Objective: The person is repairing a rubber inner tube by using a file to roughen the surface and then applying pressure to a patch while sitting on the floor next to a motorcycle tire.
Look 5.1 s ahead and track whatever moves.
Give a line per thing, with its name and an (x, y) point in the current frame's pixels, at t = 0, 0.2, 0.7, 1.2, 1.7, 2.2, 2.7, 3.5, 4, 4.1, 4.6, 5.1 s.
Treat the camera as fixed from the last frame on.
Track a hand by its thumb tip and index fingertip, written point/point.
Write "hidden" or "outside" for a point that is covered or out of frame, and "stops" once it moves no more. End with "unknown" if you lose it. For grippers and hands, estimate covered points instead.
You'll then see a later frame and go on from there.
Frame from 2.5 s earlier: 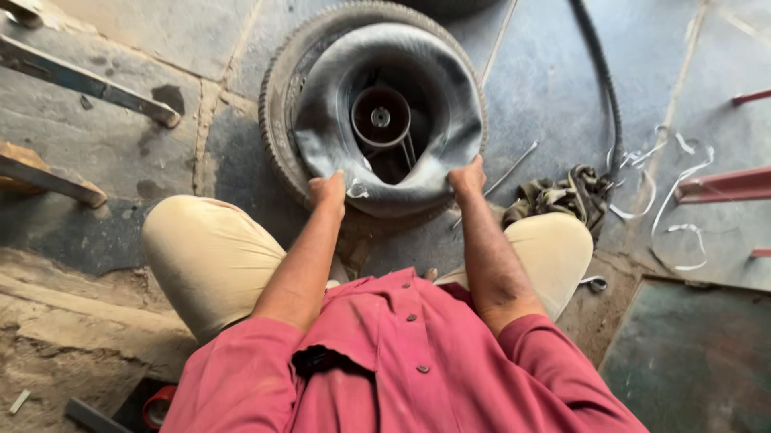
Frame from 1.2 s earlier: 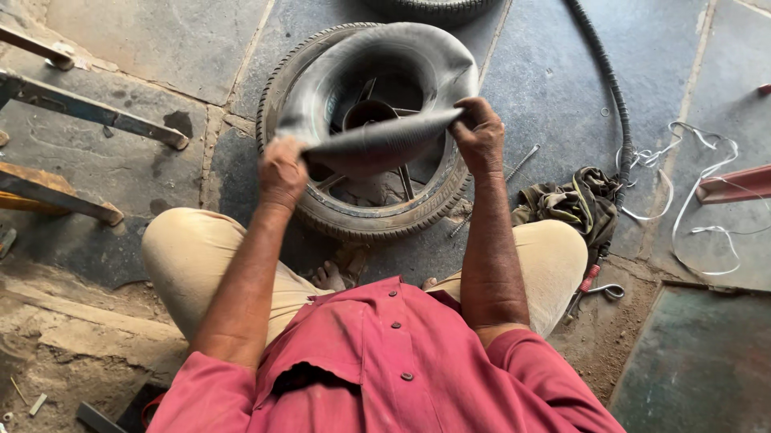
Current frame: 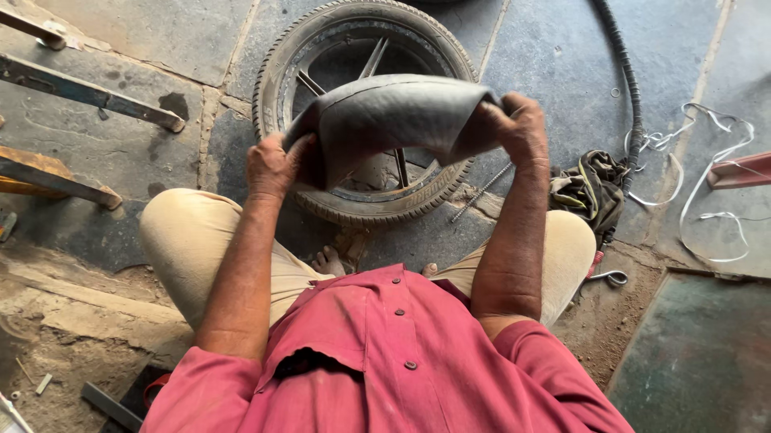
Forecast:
grey rubber inner tube: (388, 120) (386, 145) (401, 152) (393, 148) (390, 156) (390, 159) (389, 160) (389, 164) stops
left hand: (312, 140)/(290, 150) (327, 171)/(297, 175) (345, 150)/(312, 141) (341, 156)/(304, 145) (339, 161)/(307, 150) (339, 165)/(308, 154) (338, 167)/(308, 155) (337, 172)/(306, 160) stops
right hand: (485, 110)/(492, 115) (465, 143)/(475, 141) (461, 148)/(479, 142) (456, 126)/(476, 119) (460, 132)/(479, 128) (462, 134)/(478, 131) (460, 134)/(477, 130) (460, 141)/(477, 137) (459, 140)/(474, 137) stops

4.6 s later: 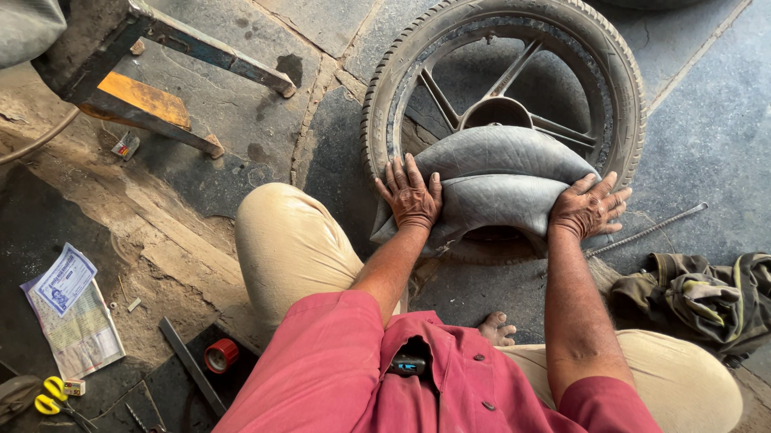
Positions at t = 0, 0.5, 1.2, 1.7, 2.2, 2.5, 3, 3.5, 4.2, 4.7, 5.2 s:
right hand: (589, 177)/(614, 174) (589, 176)/(611, 174) (584, 175)/(609, 174) (580, 174)/(607, 174) (578, 173)/(605, 173) stops

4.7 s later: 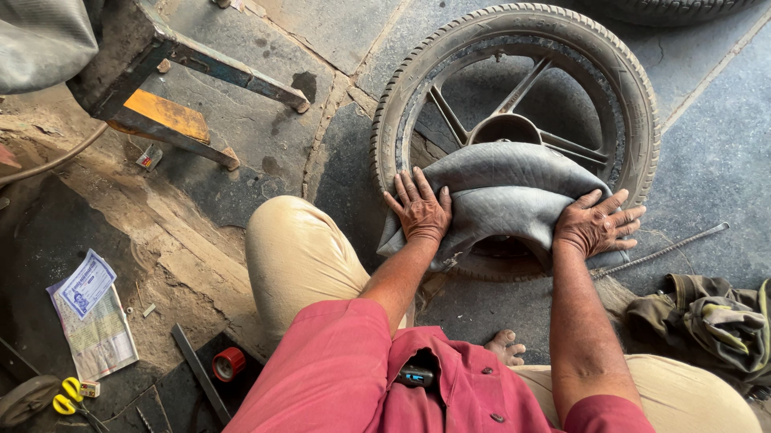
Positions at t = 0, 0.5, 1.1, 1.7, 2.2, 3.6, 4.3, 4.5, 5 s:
grey rubber inner tube: (501, 191) (501, 192) (502, 192) (502, 193) (503, 192) (541, 194) (548, 197) (554, 202) (558, 206)
right hand: (596, 192)/(628, 192) (595, 190)/(628, 191) (597, 192)/(630, 192) (598, 193)/(632, 194) (599, 191)/(633, 192) (600, 219)/(608, 210) (593, 227)/(630, 179) (602, 223)/(643, 179) (674, 192)/(699, 184)

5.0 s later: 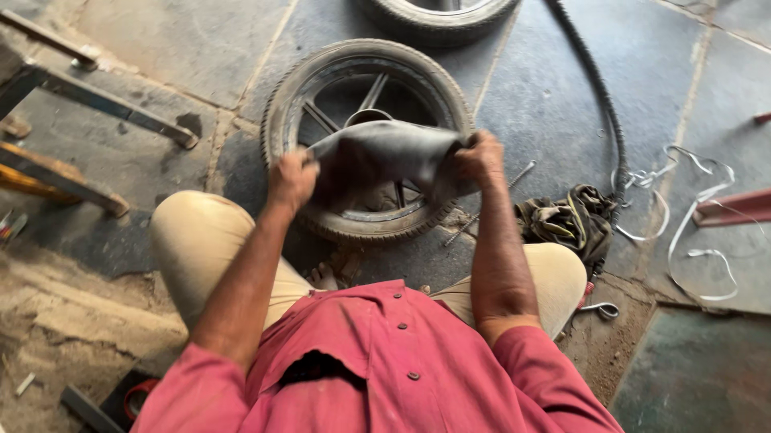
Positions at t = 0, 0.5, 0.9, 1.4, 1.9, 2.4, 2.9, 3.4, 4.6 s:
grey rubber inner tube: (385, 162) (368, 129) (370, 187) (369, 208) (369, 203) (369, 185) (362, 172) (357, 174) (355, 174)
left hand: (318, 163)/(313, 152) (352, 203)/(351, 196) (341, 201)/(332, 199) (325, 216)/(298, 207) (325, 216)/(287, 210) (324, 212)/(309, 216) (335, 197)/(343, 215) (363, 217)/(376, 230) (358, 220)/(365, 225)
right hand: (458, 152)/(469, 145) (488, 128)/(494, 112) (449, 186)/(451, 173) (400, 231)/(404, 224) (400, 253)/(394, 229) (393, 259)/(390, 231) (382, 219)/(385, 217) (366, 242)/(367, 231) (369, 243)/(368, 216)

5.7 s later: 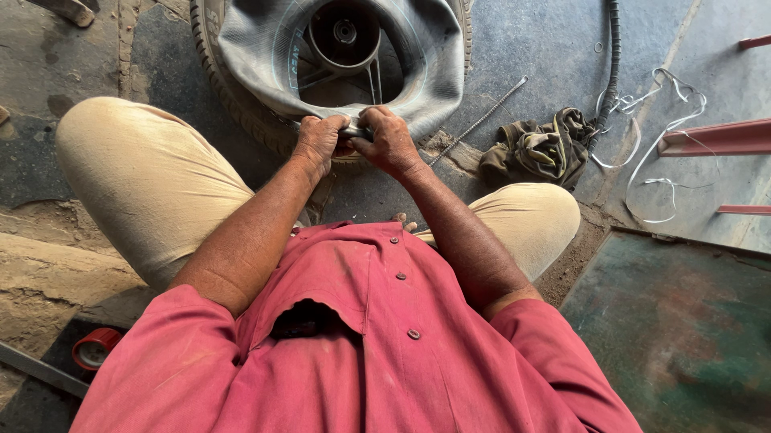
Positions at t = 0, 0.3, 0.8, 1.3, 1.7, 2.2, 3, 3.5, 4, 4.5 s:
right hand: (352, 143)/(362, 126) (356, 144)/(357, 119) (350, 136)/(360, 116) (362, 123)/(367, 124) (367, 123)/(370, 122) (370, 122)/(372, 123) (358, 133)/(360, 125) (355, 130)/(358, 118) (352, 141)/(354, 124) (358, 149)/(359, 131)

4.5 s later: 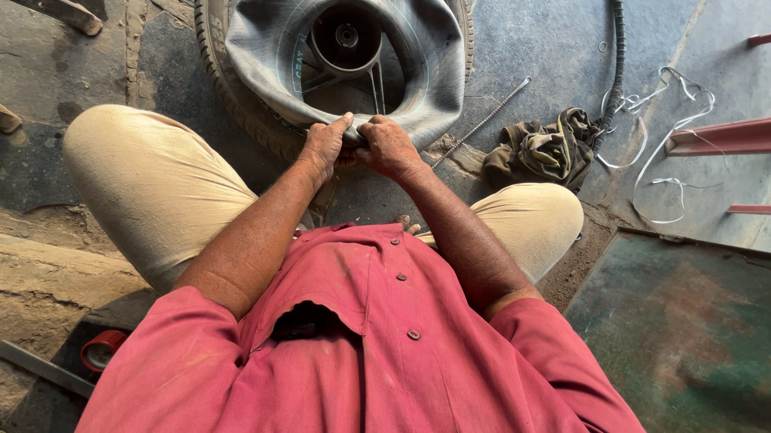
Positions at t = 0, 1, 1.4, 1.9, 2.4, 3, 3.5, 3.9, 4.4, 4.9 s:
grey rubber inner tube: (346, 60) (346, 59) (347, 59) (346, 58) (346, 56) (360, 53) (374, 16) (366, 39) (361, 55) (355, 59)
left hand: (349, 115)/(358, 135) (347, 111)/(357, 135) (346, 112)/(358, 136) (346, 110)/(357, 135) (351, 123)/(356, 135) (379, 146)/(368, 155) (378, 186)/(358, 178) (376, 190)/(360, 175) (373, 187)/(357, 176) (360, 177)/(345, 169)
right hand: (361, 153)/(361, 136) (357, 148)/(352, 120) (356, 143)/(357, 123) (355, 145)/(352, 114) (355, 155)/(358, 112) (391, 97)/(385, 99) outside unknown

